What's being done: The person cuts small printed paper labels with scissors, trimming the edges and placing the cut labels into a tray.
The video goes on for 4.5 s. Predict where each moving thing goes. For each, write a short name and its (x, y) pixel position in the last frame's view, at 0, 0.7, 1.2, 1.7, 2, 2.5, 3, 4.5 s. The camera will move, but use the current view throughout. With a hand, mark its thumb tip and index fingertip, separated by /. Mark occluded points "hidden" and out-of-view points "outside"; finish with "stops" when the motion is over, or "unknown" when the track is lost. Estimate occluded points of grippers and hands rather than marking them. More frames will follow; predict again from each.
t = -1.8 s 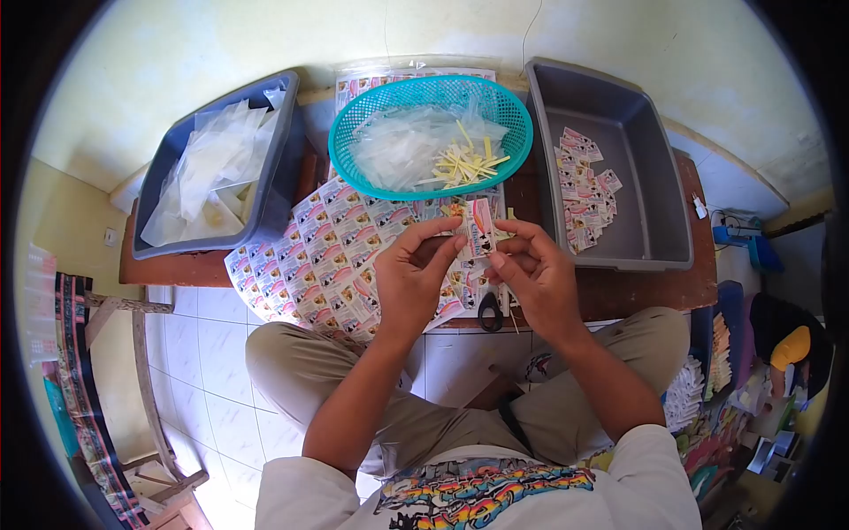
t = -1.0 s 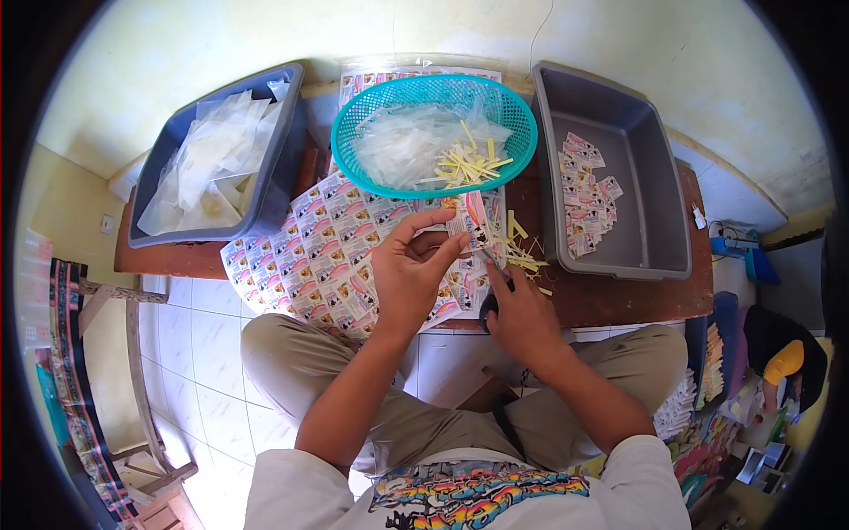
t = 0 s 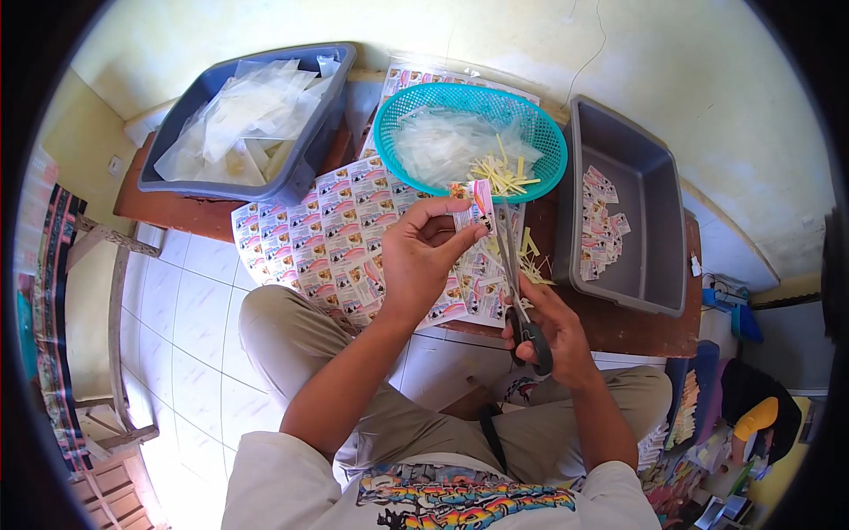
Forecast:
small stack of printed labels: (475, 208) (487, 219) stops
left hand: (478, 230)/(467, 203) (491, 247)/(481, 221) stops

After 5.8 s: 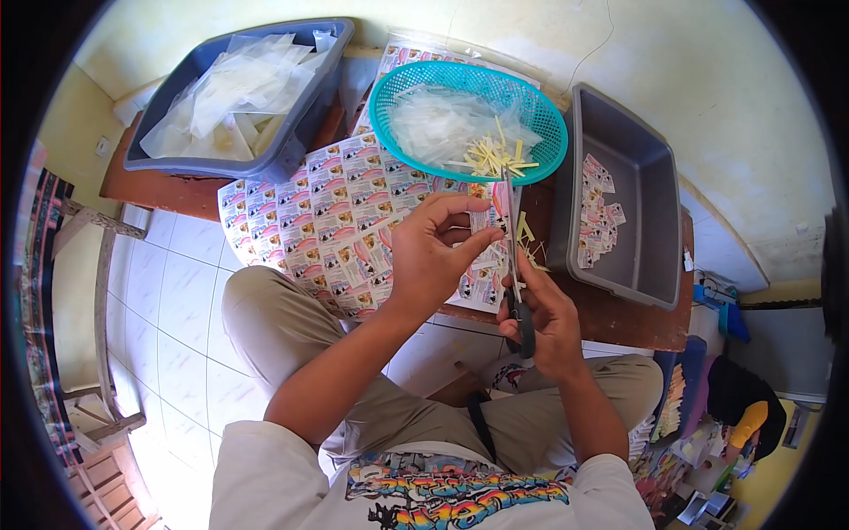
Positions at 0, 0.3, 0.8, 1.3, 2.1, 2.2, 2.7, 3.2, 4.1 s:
small stack of printed labels: (495, 205) (497, 208) (495, 207) (499, 209) (495, 211) (498, 215) (492, 214) (499, 211) (521, 219)
left hand: (492, 234)/(485, 205) (493, 237)/(485, 206) (491, 237)/(483, 206) (496, 241)/(487, 210) (491, 244)/(482, 212) (493, 247)/(484, 215) (485, 242)/(477, 212) (495, 239)/(487, 212) (506, 231)/(512, 217)
right hand: (492, 329)/(516, 251) (491, 328)/(518, 248) (488, 329)/(516, 247) (492, 324)/(518, 243) (485, 325)/(513, 244) (489, 320)/(519, 241) (493, 326)/(506, 260) (504, 312)/(498, 266) (533, 260)/(537, 222)

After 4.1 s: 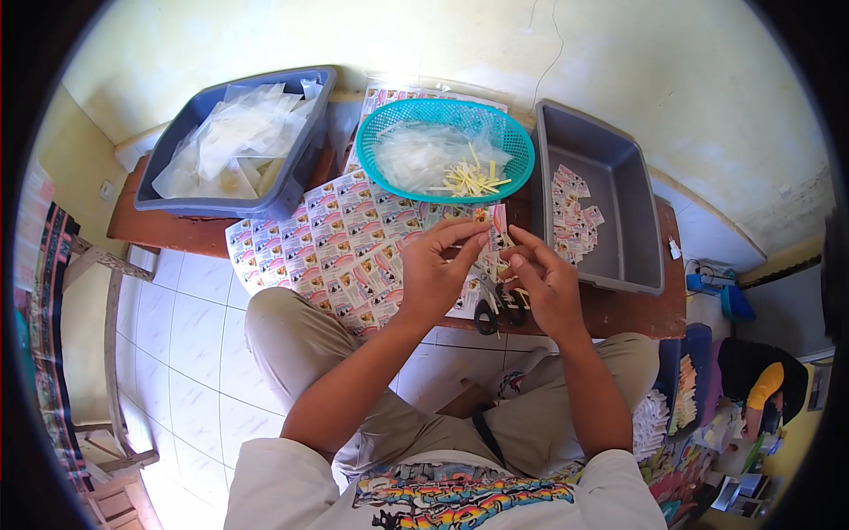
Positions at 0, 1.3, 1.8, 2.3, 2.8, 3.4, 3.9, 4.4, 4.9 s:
small stack of printed labels: (494, 227) (598, 217) (595, 213) (595, 215) (590, 222) (590, 247) hidden hidden hidden
left hand: (481, 238)/(484, 225) (581, 232)/(585, 192) (567, 228)/(582, 184) (569, 229)/(583, 189) (574, 233)/(588, 200) (576, 227)/(585, 205) (487, 230)/(494, 204) (407, 271)/(406, 245) (388, 287)/(381, 249)
right hand: (510, 261)/(509, 228) (613, 231)/(609, 203) (610, 230)/(608, 201) (612, 229)/(610, 201) (611, 234)/(615, 207) (605, 229)/(608, 202) (560, 233)/(558, 202) (448, 280)/(440, 252) (419, 287)/(413, 257)

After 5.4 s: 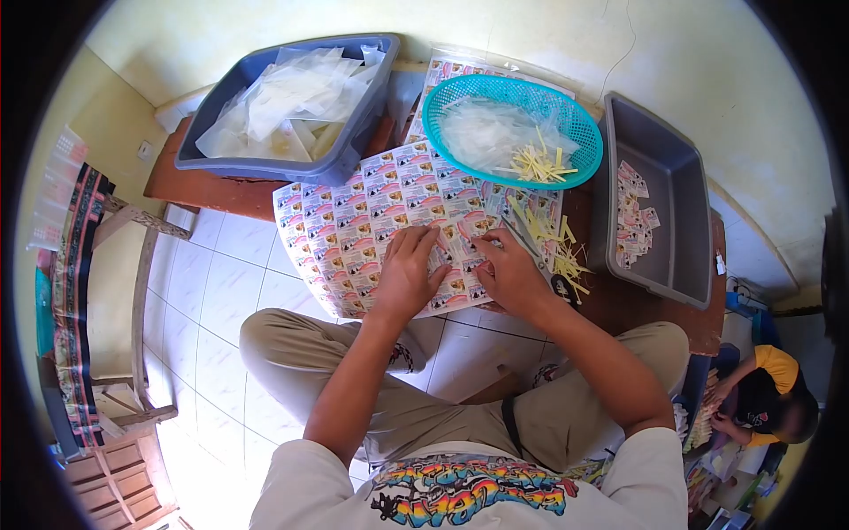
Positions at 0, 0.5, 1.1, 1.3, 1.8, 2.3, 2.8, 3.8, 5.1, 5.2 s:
black-handled scissors: (541, 264) (541, 264) (541, 264) (541, 264) (541, 264) (541, 264) (569, 301) (570, 303) (557, 293) (556, 293)
strip of printed labels: (458, 244) (471, 248) (475, 254) (478, 257) (481, 257) (507, 251) (512, 251) (519, 243) (519, 224) (519, 224)
left hand: (444, 269)/(437, 229) (461, 276)/(461, 242) (460, 280)/(463, 243) (462, 281)/(467, 245) (470, 286)/(473, 243) (490, 283)/(492, 239) (493, 280)/(496, 238) (501, 273)/(504, 231) (503, 258)/(505, 220) (504, 260)/(507, 221)
right hand: (481, 270)/(476, 240) (479, 266)/(488, 228) (484, 272)/(493, 237) (484, 273)/(494, 241) (496, 253)/(502, 223) (536, 253)/(542, 218) (548, 305)/(561, 270) (554, 307)/(556, 261) (538, 324)/(540, 261) (537, 323)/(540, 260)

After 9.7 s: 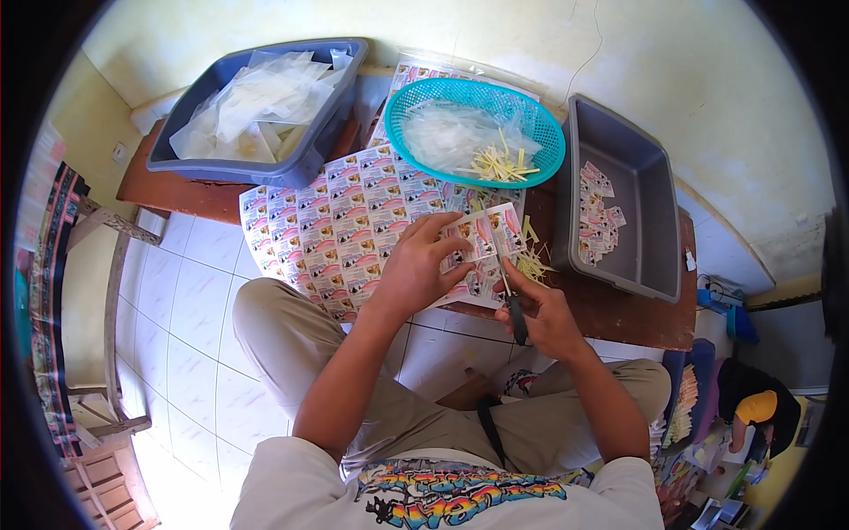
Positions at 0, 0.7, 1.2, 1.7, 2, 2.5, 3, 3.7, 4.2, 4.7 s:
black-handled scissors: (508, 288) (499, 285) (478, 269) (469, 255) (464, 254) (467, 267) (474, 274) stops
strip of printed labels: (482, 237) (459, 240) (437, 241) (433, 241) (437, 240) hidden hidden (499, 227) (491, 218) (482, 219)
left hand: (467, 266)/(467, 247) (456, 268)/(453, 247) (435, 266)/(431, 242) (433, 264)/(429, 239) (438, 259)/(434, 235) (450, 256)/(449, 230) (477, 261)/(480, 247) (497, 256)/(495, 215) (481, 237)/(496, 195) (472, 233)/(484, 203)
right hand: (495, 316)/(503, 261) (487, 313)/(497, 260) (469, 307)/(480, 252) (475, 295)/(468, 253) (474, 286)/(465, 249) (479, 284)/(471, 253) (493, 253)/(506, 227) (503, 236)/(515, 216) (506, 213)/(493, 204) (491, 222)/(488, 218)

